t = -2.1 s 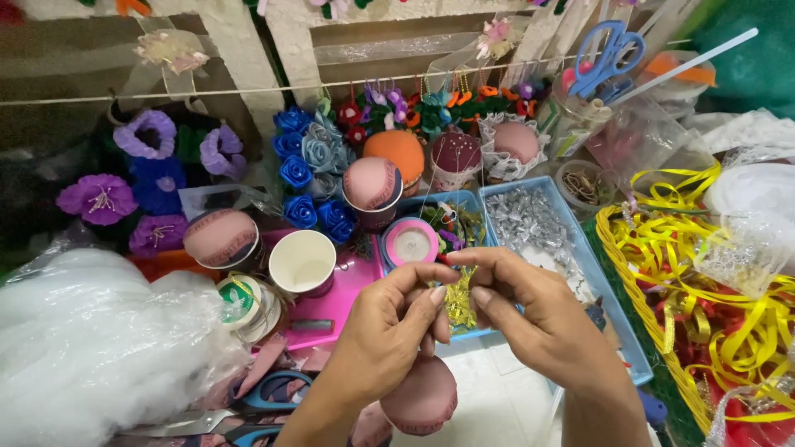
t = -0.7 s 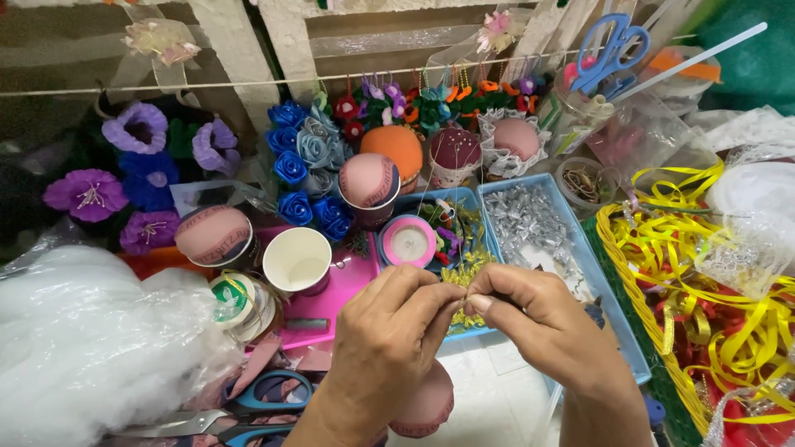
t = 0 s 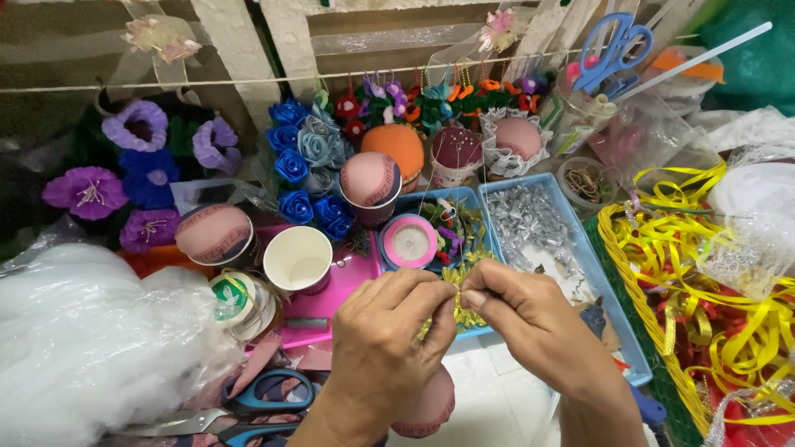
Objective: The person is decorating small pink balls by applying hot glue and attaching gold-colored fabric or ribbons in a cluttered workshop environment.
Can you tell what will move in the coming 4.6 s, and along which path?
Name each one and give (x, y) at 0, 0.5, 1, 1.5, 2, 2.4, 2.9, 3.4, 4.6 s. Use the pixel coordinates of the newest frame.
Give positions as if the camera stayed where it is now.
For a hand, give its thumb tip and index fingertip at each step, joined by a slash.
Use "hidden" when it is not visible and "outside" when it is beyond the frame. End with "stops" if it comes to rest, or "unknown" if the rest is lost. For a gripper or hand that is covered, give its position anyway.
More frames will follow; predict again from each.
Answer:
left hand: (446, 292)/(452, 296) (431, 288)/(444, 292) (445, 292)/(449, 267) (458, 297)/(459, 289) (454, 288)/(459, 281) (452, 287)/(457, 272) (457, 293)/(467, 279) (449, 293)/(464, 282) (451, 292)/(461, 284)
right hand: (466, 294)/(474, 313) (478, 288)/(481, 305) (478, 288)/(481, 310) (477, 292)/(471, 309) (461, 312)/(444, 302) (470, 293)/(483, 317) (471, 297)/(472, 315) (466, 297)/(475, 319) (469, 299)/(496, 319)

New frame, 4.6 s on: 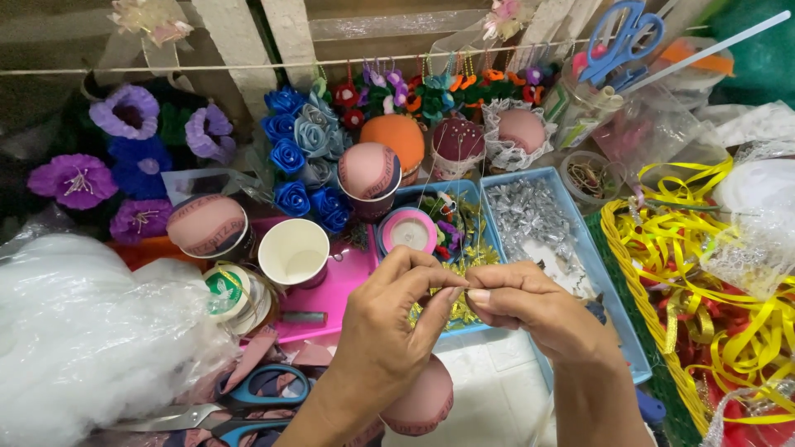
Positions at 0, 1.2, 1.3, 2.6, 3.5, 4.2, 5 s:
sewing needle with pale thread: (467, 287) (448, 275) (450, 275) (420, 227) (449, 190) (456, 184) (577, 182)
left hand: (453, 289)/(464, 280) (426, 267)/(426, 274) (422, 270)/(433, 262) (269, 304)/(276, 276) (360, 327)/(350, 265) (404, 291)/(401, 248) (513, 205)/(572, 156)
right hand: (471, 295)/(498, 316) (460, 292)/(484, 317) (457, 291)/(478, 323) (436, 315)/(388, 280) (443, 170)/(437, 182) (462, 160)/(438, 155) (607, 183)/(554, 193)

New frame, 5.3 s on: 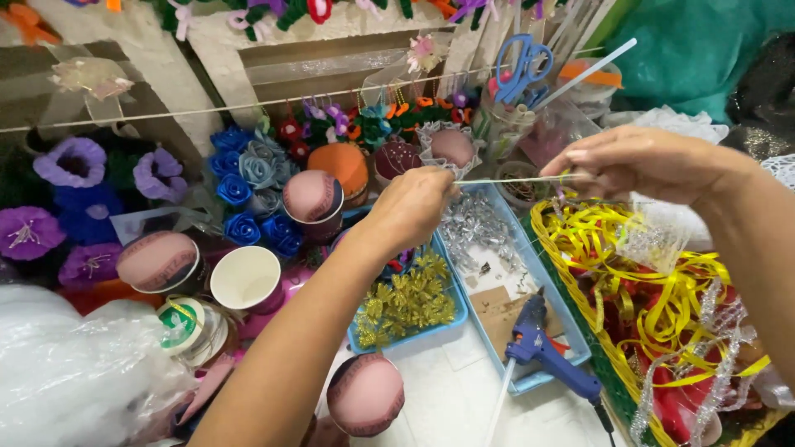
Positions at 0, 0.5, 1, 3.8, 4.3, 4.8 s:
sewing needle with pale thread: (509, 180) (553, 153) (550, 161) hidden hidden hidden
left hand: (454, 188)/(435, 205) (407, 210)/(414, 215) (411, 206)/(417, 213) outside outside outside

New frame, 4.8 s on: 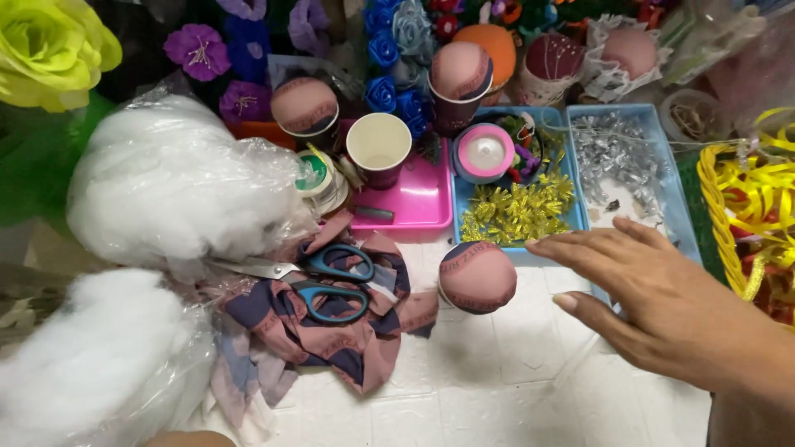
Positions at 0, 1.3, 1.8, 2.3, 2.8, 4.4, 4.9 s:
pink fabric ball in paper cup: (477, 277) (460, 282) (455, 295) (443, 287) (447, 294) stops
left hand: (76, 425)/(65, 318) (475, 327)/(451, 245) (479, 338)/(455, 257) (487, 321)/(432, 251) (441, 285)/(433, 262) (482, 341)/(439, 258) (489, 342)/(437, 259)
right hand: (562, 304)/(530, 247) (487, 303)/(472, 250) (490, 314)/(472, 259) (627, 41)/(625, 36) (540, 35)/(571, 27) outside unknown

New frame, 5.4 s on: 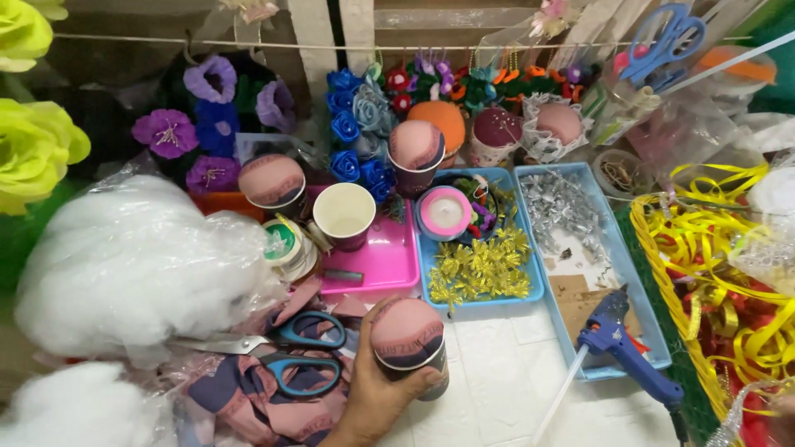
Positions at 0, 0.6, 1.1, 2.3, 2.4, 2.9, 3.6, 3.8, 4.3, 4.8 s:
pink fabric ball in paper cup: (407, 337) (416, 338) (419, 339) (426, 344) (426, 343) (425, 344) (429, 346) (427, 346) (431, 349) (433, 347)
left hand: (439, 375)/(394, 302) (447, 382)/(402, 301) (450, 381)/(406, 302) (452, 385)/(420, 304) (454, 385)/(421, 304) (450, 385)/(424, 305) (448, 384)/(429, 305) (445, 383)/(428, 305) (444, 382)/(431, 306) (439, 382)/(430, 355)

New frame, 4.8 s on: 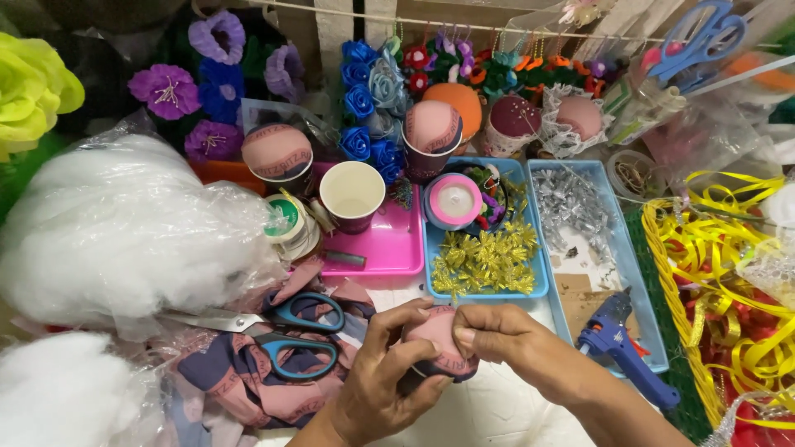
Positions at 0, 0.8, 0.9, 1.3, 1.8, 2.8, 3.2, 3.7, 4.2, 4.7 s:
pink fabric ball in paper cup: (439, 343) (437, 349) (437, 350) (439, 360) (437, 375) (423, 380) (424, 381) (429, 377) (433, 382) (430, 384)
sewing needle with pale thread: hidden (472, 366) hidden hidden hidden (456, 427) (469, 437) (493, 388) (487, 396) (482, 397)
left hand: (442, 379)/(435, 351) (443, 385)/(422, 341) (441, 388)/(420, 345) (437, 395)/(436, 360) (428, 409)/(429, 374) (421, 425)/(411, 377) (432, 417)/(416, 352) outside/(391, 329) (437, 409)/(418, 343) (448, 429)/(416, 340)
right hand: (455, 334)/(469, 356) (483, 363)/(475, 366) (477, 365)/(472, 365) (466, 364)/(473, 384) (460, 381)/(466, 405) (477, 420)/(463, 419) (494, 429)/(478, 423) (514, 378)/(500, 387) (507, 380)/(494, 392) (503, 379)/(489, 391)

